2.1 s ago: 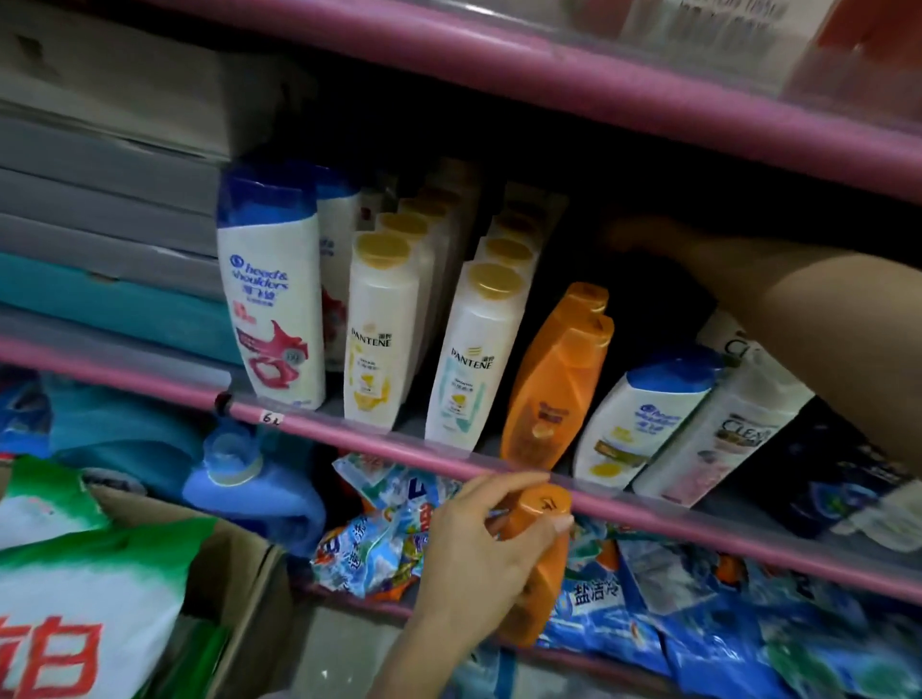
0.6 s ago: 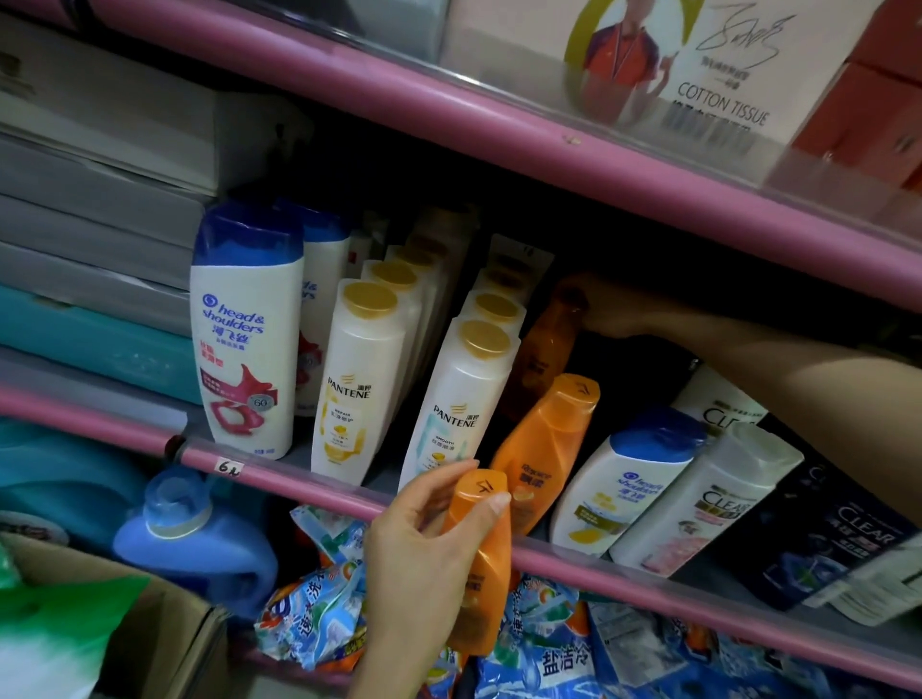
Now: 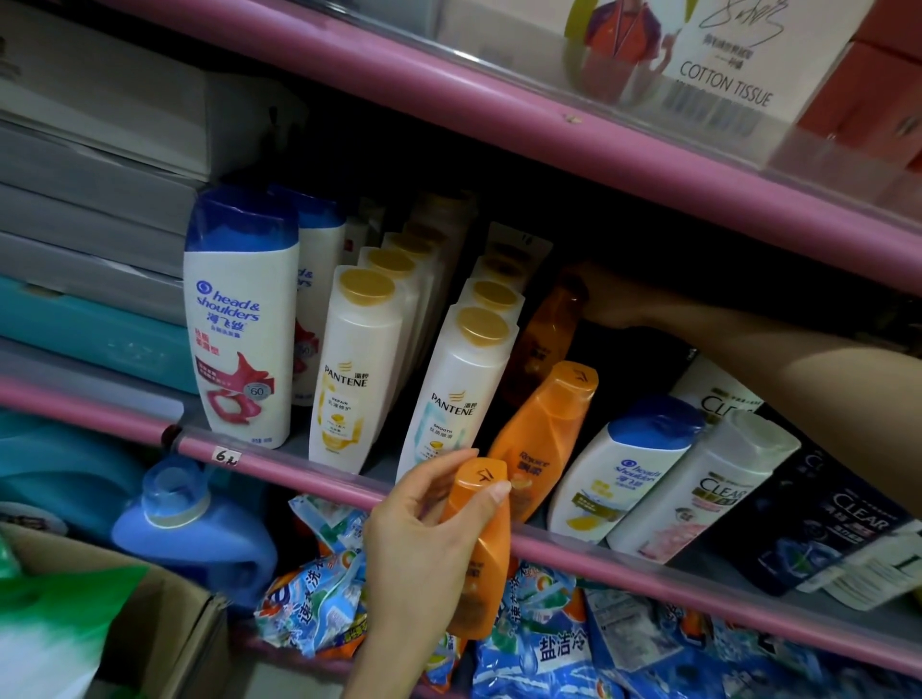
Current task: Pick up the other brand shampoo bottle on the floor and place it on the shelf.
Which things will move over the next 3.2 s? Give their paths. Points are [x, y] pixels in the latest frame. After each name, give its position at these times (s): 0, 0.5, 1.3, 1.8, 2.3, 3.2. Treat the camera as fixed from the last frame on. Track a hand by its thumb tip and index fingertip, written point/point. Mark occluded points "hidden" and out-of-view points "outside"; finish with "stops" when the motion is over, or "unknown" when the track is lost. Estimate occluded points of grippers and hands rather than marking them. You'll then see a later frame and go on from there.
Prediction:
orange shampoo bottle: [480, 549] [476, 552] [485, 554] [496, 564] [621, 453] [544, 391]
orange shampoo bottle: [542, 440] [536, 442] [540, 374] [539, 369] [612, 342] hidden
left hand: [506, 496]/[479, 451] [506, 502]/[475, 448] [511, 498]/[481, 450] [531, 527]/[494, 465] [661, 440]/[604, 367] [536, 457]/[500, 402]
right hand: [572, 300]/[555, 283] [554, 389]/[540, 369] [554, 329]/[545, 296] [563, 312]/[554, 273] [619, 441]/[621, 388] [541, 337]/[543, 329]

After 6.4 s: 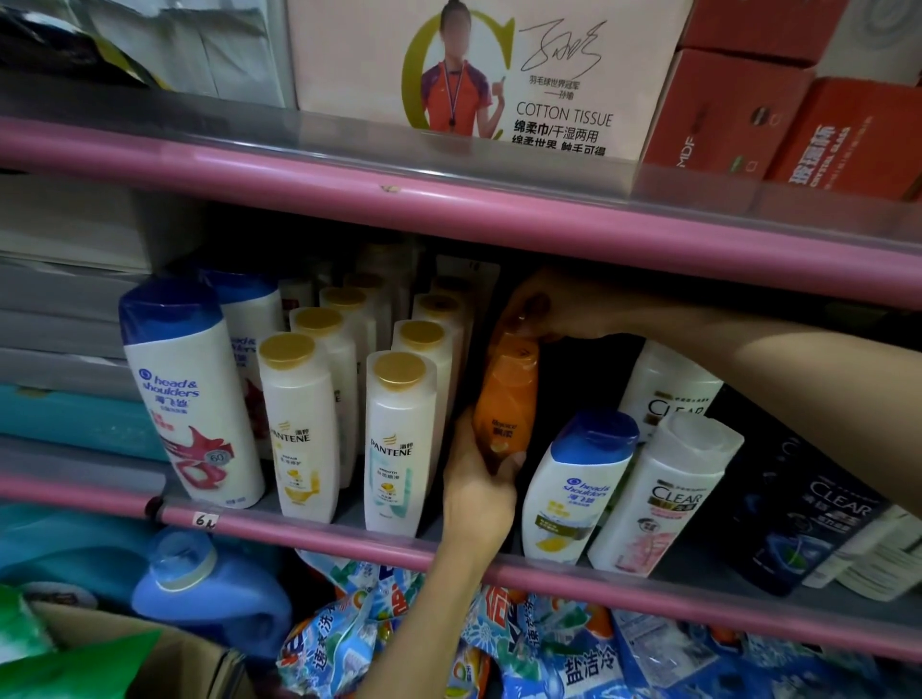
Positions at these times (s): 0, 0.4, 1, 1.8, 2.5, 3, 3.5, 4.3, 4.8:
green shampoo bottle: hidden hidden outside outside outside [481, 549] [501, 502] [536, 505] [526, 504]
yellow shampoo bottle: hidden hidden outside outside [579, 692] [520, 452] [529, 426] [537, 376] [542, 395]
small Head & Shoulders bottle with lemon label: [575, 489] [575, 489] [575, 489] [575, 489] [575, 489] [575, 489] [575, 489] [594, 503] [598, 501]
left hand: [518, 452]/[490, 408] [510, 450]/[469, 403] outside outside [468, 653]/[428, 595] [511, 467]/[471, 423] [535, 433]/[502, 379] [536, 452]/[517, 396] [533, 443]/[524, 384]

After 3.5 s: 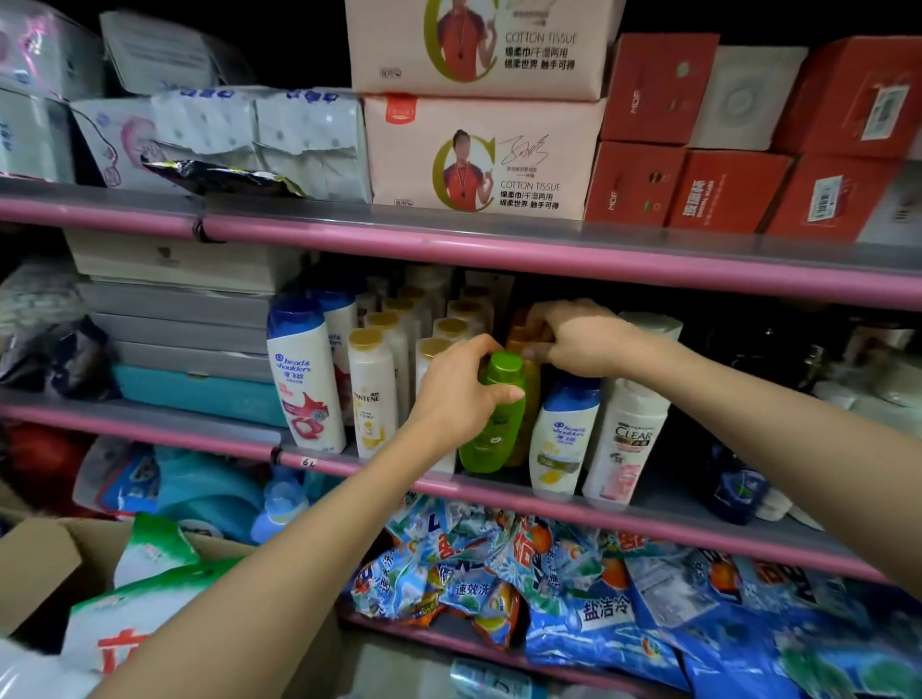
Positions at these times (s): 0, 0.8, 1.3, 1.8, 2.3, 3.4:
green shampoo bottle: [494, 415] [520, 428] [514, 428] [511, 427] [503, 425] [502, 422]
yellow shampoo bottle: [526, 386] [532, 353] [534, 365] [532, 373] [530, 380] [522, 356]
left hand: [524, 385]/[504, 353] [530, 404]/[519, 368] [528, 398]/[524, 360] [526, 399]/[514, 357] [517, 395]/[507, 355] [507, 379]/[506, 352]
right hand: [520, 353]/[527, 328] [562, 410]/[561, 381] [555, 343]/[525, 329] [528, 368]/[508, 337] [516, 358]/[497, 336] [524, 329]/[502, 318]

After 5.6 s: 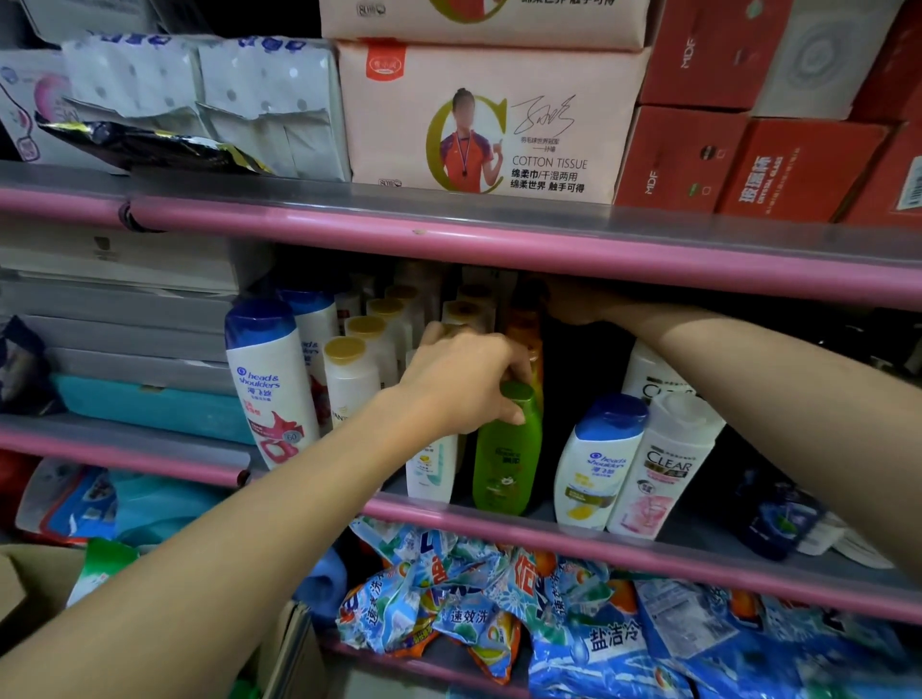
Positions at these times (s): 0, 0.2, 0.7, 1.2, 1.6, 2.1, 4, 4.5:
green shampoo bottle: [507, 450] [507, 449] [514, 479] stops
small Head & Shoulders bottle with lemon label: [598, 463] [598, 463] [579, 460] stops
left hand: [531, 408]/[532, 367] [529, 408]/[529, 367] [590, 430]/[581, 373] [617, 422]/[617, 370] [615, 422]/[617, 376] [676, 417]/[668, 353] outside outside
right hand: [522, 313]/[528, 318] [530, 330]/[542, 333] [572, 426]/[577, 386] [669, 476]/[728, 432] [627, 516]/[634, 476] [679, 484]/[685, 444] outside outside

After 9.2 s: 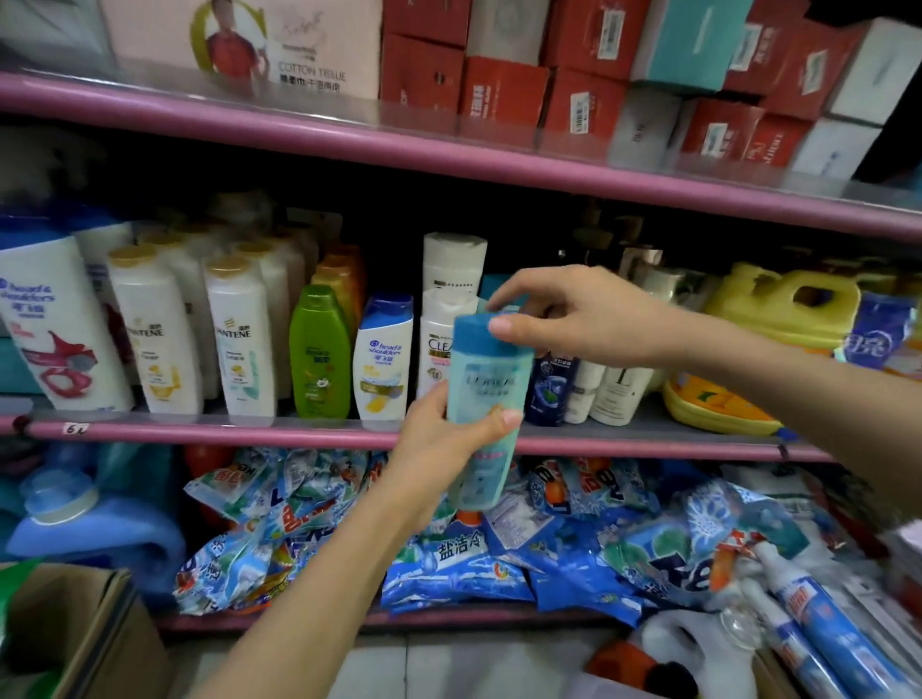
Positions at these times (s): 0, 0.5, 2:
teal L'Oreal bottle: [484, 408] [511, 347] [507, 358]
left hand: [522, 418]/[505, 390] [463, 291]/[468, 251] [459, 303]/[458, 277]
right hand: [487, 321]/[484, 311] [510, 307]/[506, 272] [512, 306]/[513, 268]

